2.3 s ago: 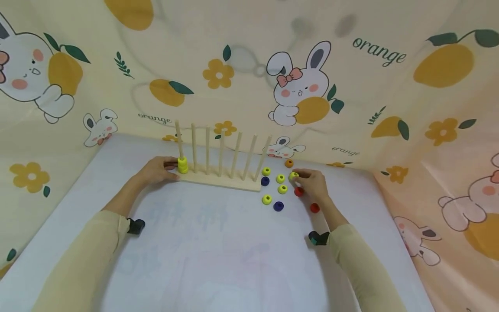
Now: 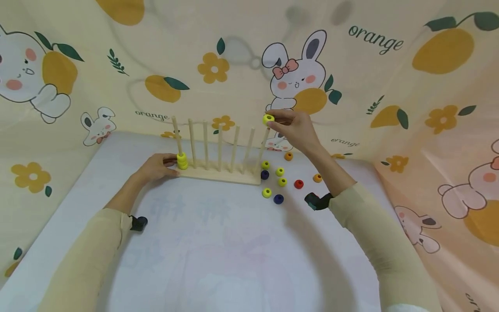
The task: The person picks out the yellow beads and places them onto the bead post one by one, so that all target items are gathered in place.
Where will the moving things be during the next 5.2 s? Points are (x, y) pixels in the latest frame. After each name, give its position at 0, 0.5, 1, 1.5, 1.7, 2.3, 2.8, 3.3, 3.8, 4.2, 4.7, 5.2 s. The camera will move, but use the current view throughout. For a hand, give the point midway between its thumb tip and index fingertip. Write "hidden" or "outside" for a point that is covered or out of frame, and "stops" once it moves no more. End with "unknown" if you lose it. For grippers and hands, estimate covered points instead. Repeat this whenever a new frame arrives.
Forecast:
yellow bead: (268, 119) (249, 113) (223, 105) (199, 105) (190, 106) (176, 112) (182, 150) stops
right hand: (271, 119) (249, 114) (225, 107) (201, 106) (191, 108) (176, 115) (180, 114) (206, 107) (234, 113) (251, 118) (271, 129) (280, 146)

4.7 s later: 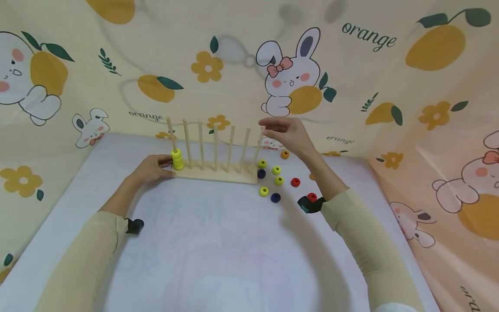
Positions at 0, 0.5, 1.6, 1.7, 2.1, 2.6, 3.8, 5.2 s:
yellow bead: (276, 170) (276, 170) (276, 170) (276, 170) (276, 169) (278, 158) (280, 129) (225, 111)
right hand: (266, 128) (276, 145) (282, 167) (281, 168) (280, 168) (282, 157) (282, 130) (227, 112)

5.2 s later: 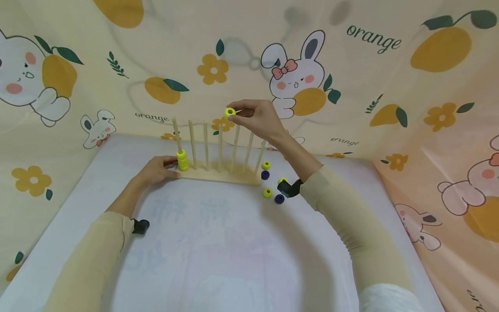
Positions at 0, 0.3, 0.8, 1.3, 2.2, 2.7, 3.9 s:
yellow bead: (230, 113) (214, 111) (193, 109) (176, 113) (180, 151) stops
right hand: (232, 114) (217, 112) (197, 110) (180, 114) (186, 111) (217, 111) (281, 136)

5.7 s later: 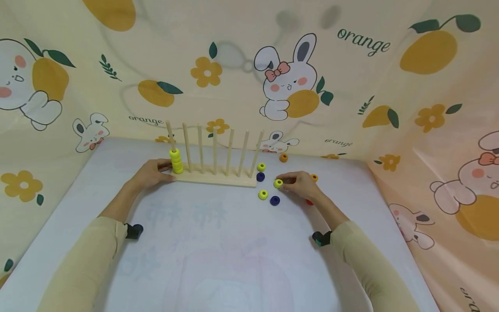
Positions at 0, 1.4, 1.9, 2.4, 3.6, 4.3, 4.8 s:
yellow bead: (278, 184) (280, 162) (278, 149) (275, 131) (226, 118) (195, 115) (172, 114)
right hand: (283, 183) (284, 163) (282, 149) (279, 131) (230, 117) (200, 115) (177, 114)

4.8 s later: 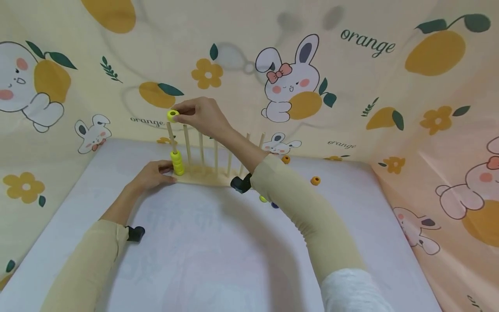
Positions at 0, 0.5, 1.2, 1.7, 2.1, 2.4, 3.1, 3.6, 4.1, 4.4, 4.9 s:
yellow bead: (173, 115) (168, 118) (175, 149) stops
yellow bead: (264, 198) (264, 198) (264, 198) (264, 198) (264, 198) (264, 198) (264, 198) (264, 198) (265, 197) (265, 196) (264, 183)
right hand: (178, 115) (172, 118) (181, 115) (206, 123) (229, 136) (242, 146) (267, 174) (273, 190) (268, 196) (268, 195) (268, 182)

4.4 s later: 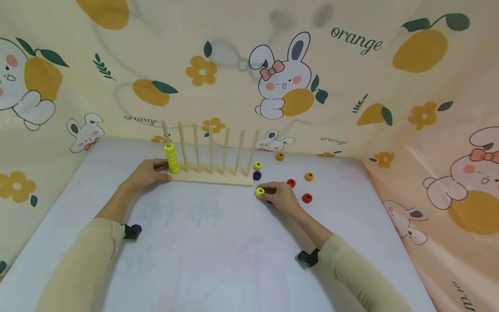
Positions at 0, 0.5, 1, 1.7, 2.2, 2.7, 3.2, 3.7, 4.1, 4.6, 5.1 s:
yellow bead: (260, 192) (259, 179) (265, 156) (267, 130) (253, 120) (224, 115) (196, 110) (175, 110) (164, 114) (162, 118) (169, 142)
right hand: (263, 192) (263, 178) (268, 157) (270, 130) (257, 120) (228, 115) (200, 110) (179, 111) (168, 115) (168, 118) (185, 111)

